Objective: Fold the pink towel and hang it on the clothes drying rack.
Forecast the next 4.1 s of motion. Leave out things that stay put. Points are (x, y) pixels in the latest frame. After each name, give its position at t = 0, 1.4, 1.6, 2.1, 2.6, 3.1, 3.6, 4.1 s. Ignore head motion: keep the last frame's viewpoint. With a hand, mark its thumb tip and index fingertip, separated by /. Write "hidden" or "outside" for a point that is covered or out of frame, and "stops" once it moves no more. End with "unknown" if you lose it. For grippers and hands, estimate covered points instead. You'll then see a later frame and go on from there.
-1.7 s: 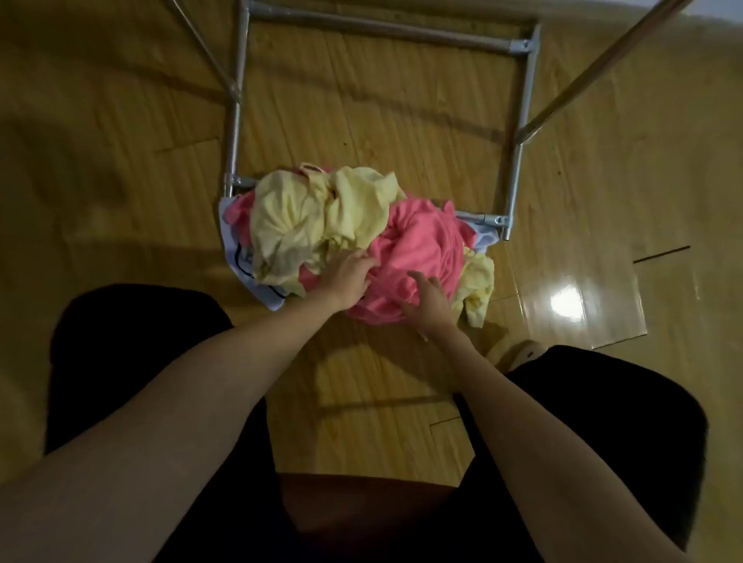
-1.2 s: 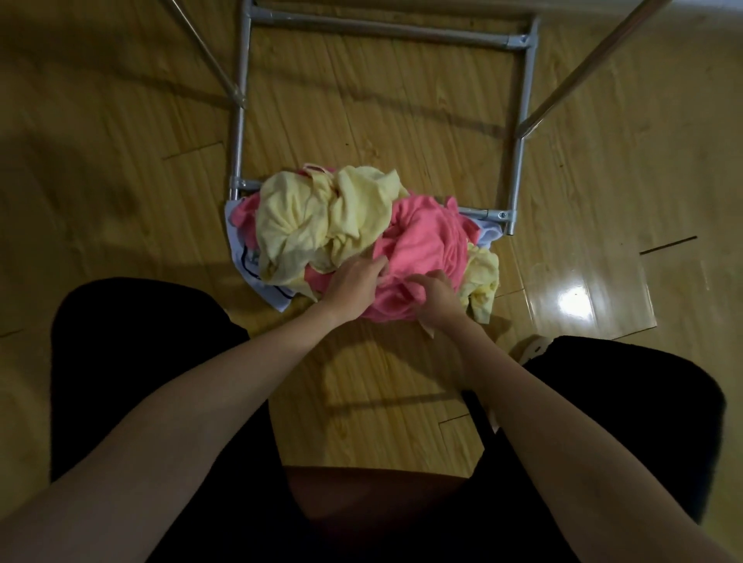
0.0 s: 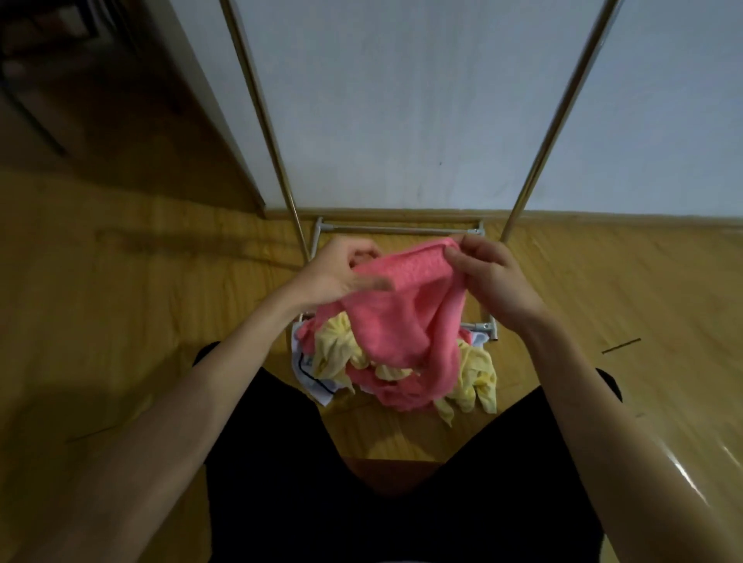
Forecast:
pink towel: (409, 311) (407, 258) (406, 254) (419, 283) (424, 296) (392, 266) (363, 246) (359, 228)
left hand: (401, 286)/(391, 272) (432, 83)/(416, 127) (375, 79)/(370, 123) (319, 189)/(315, 193) (395, 237)/(395, 224) (340, 165)/(342, 186) (316, 115)/(330, 123) (327, 92)/(337, 100)
right hand: (442, 251)/(433, 255) (414, 281)/(418, 268) (457, 260)/(450, 256) (470, 169)/(455, 168) (412, 191)/(396, 189) (449, 210)/(436, 199) (435, 216)/(424, 206) (373, 235)/(394, 227)

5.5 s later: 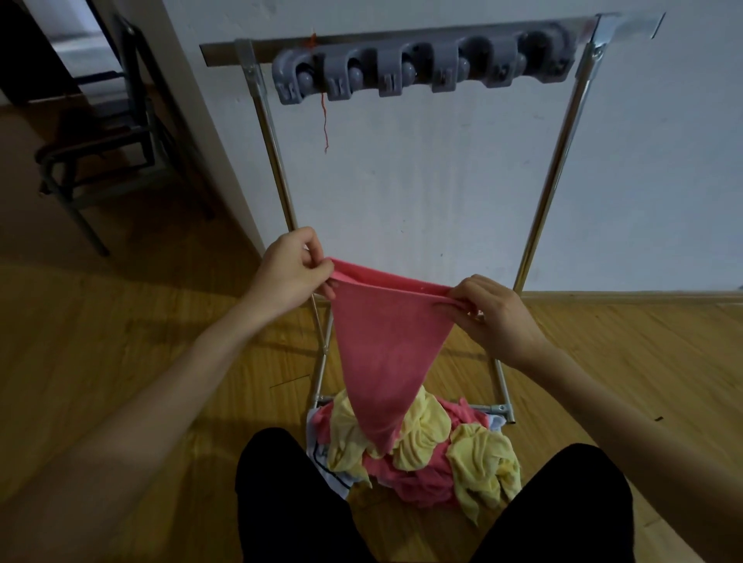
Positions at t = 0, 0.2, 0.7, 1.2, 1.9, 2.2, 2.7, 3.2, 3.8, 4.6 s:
pink towel: (387, 345) (393, 337) (405, 329) (401, 344) (400, 344) (395, 332) (389, 350) (401, 352) (395, 341) (430, 366)
left hand: (329, 261)/(321, 265) (331, 255)/(324, 252) (332, 211)/(328, 211) (367, 256)/(385, 243) (351, 267)/(389, 245) (362, 275)/(395, 234) (369, 288)/(388, 247) (374, 285)/(402, 247) (383, 277)/(389, 242) (431, 267)/(428, 260)
right hand: (441, 303)/(450, 302) (449, 284)/(460, 278) (465, 228)/(470, 224) (458, 237)/(457, 236) (423, 261)/(419, 251) (407, 280)/(411, 264) (381, 293)/(381, 278) (390, 298)/(383, 277) (399, 287)/(397, 270) (453, 282)/(434, 260)

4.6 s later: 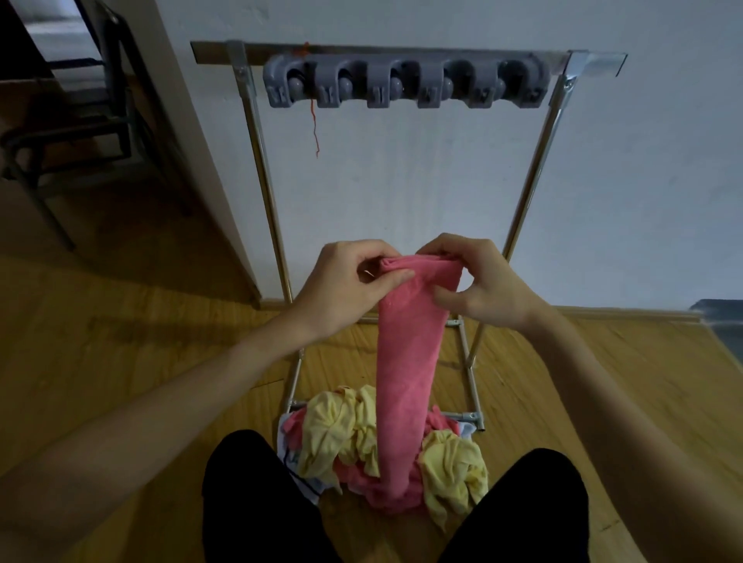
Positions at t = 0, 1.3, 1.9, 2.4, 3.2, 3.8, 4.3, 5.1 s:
pink towel: (406, 366) (390, 264) (364, 297) (400, 277) (471, 171) (544, 85) (550, 69) (508, 176)
left hand: (411, 270)/(408, 264) (377, 248)/(390, 250) (380, 241)/(392, 244) (361, 280)/(379, 257) (403, 180)/(420, 156) (487, 97)/(512, 56) (504, 92)/(525, 52) (482, 171)/(517, 130)
right hand: (431, 286)/(414, 264) (462, 351)/(465, 311) (387, 272)/(403, 260) (468, 249)/(465, 249) (545, 181)/(537, 187) (634, 115)/(622, 86) (626, 93)/(617, 82) (553, 186)/(538, 159)

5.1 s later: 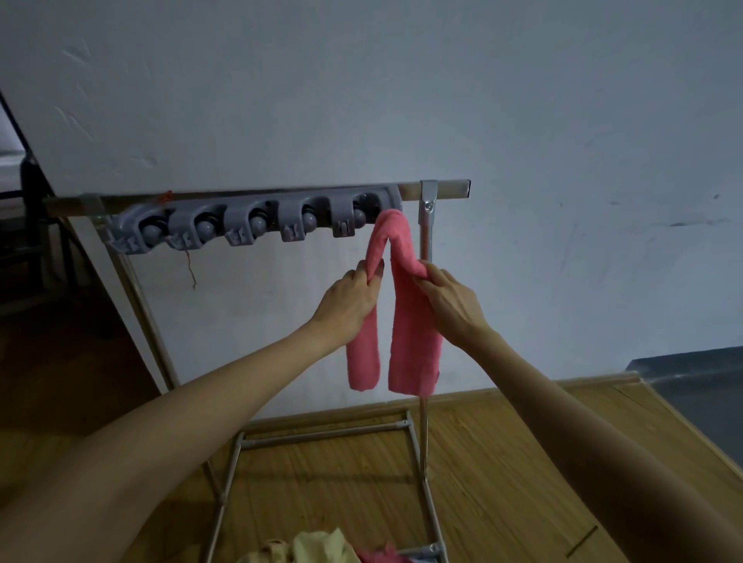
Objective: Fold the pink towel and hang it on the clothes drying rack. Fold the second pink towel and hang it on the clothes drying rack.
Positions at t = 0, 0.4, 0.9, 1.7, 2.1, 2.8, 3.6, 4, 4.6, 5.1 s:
pink towel: (402, 284) (388, 295) (385, 293) (363, 317) stops
pink towel: (378, 556) (378, 556) (378, 556) (378, 556) (378, 556) (378, 556) (378, 556) outside outside (321, 532)
left hand: (356, 294)/(381, 254) (370, 328)/(376, 306) (362, 387)/(384, 354) (344, 449)/(372, 415) (305, 520)/(306, 466) outside outside/(369, 558) (366, 549)/(369, 554) (336, 523)/(339, 518) (315, 479)/(317, 475)
right hand: (431, 299)/(412, 275) (413, 325)/(402, 306) (416, 376)/(401, 364) (413, 424)/(391, 397) (377, 520)/(379, 466) outside outside/(395, 559) outside/(380, 552) (366, 534)/(366, 535) (340, 511)/(344, 503)

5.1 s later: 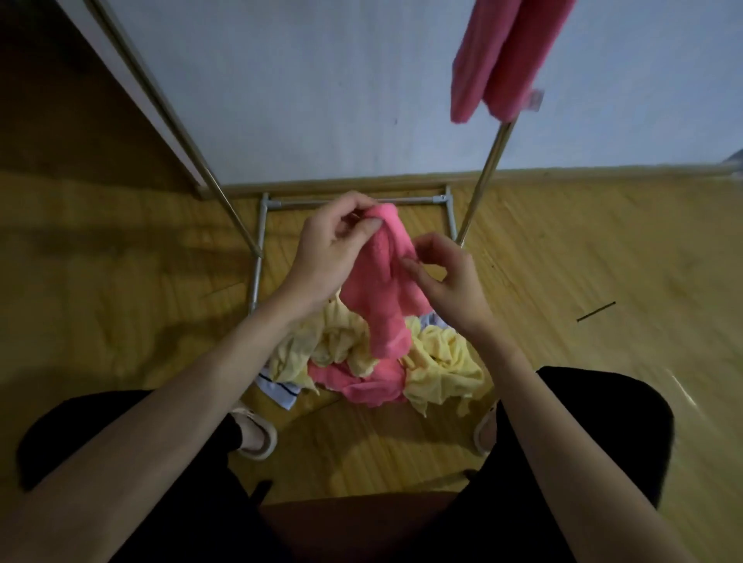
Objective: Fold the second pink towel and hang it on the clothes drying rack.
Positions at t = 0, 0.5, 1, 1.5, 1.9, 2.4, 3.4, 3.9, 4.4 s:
pink towel: (383, 279) (364, 296) (360, 312) (360, 288) (341, 326) (354, 339) (278, 265) (276, 303) (300, 325)
left hand: (378, 220)/(385, 214) (320, 201)/(324, 194) (333, 308)/(345, 294) (331, 209)/(355, 190) (336, 167)/(353, 167) (315, 227)/(344, 222) outside/(167, 37) (104, 31)/(138, 37) (160, 11)/(203, 31)
right hand: (404, 261)/(408, 254) (411, 274)/(411, 283) (359, 168)/(354, 198) (388, 115)/(370, 124) (370, 206)/(364, 118) (356, 173)/(349, 190) (408, 162)/(393, 134) (322, 258)/(310, 253) (249, 219)/(311, 218)

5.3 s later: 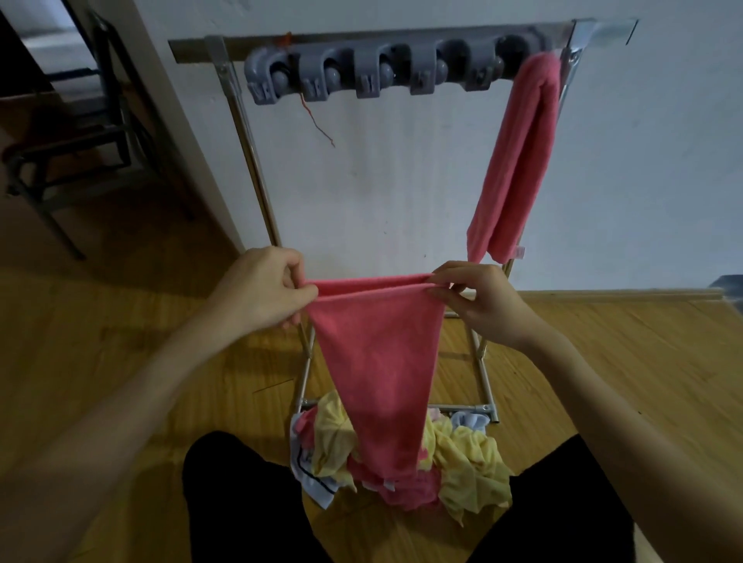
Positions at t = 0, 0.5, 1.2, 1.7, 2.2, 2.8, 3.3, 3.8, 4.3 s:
pink towel: (381, 366) (375, 365) (383, 370) (381, 374) (385, 372) (394, 365) (393, 363) (370, 346) (379, 312)
left hand: (315, 284)/(308, 291) (335, 281)/(365, 268) (336, 310)/(372, 274) (353, 311)/(374, 276) (375, 318)/(378, 284) (364, 301)/(360, 271) (381, 271)/(360, 243) (366, 284)/(343, 230) (367, 337)/(366, 336)
right hand: (432, 288)/(423, 288) (431, 264)/(424, 256) (400, 290)/(396, 280) (370, 314)/(365, 297) (372, 322)/(368, 292) (408, 285)/(399, 271) (417, 272)/(402, 248) (384, 224)/(368, 218) (405, 199)/(394, 190)

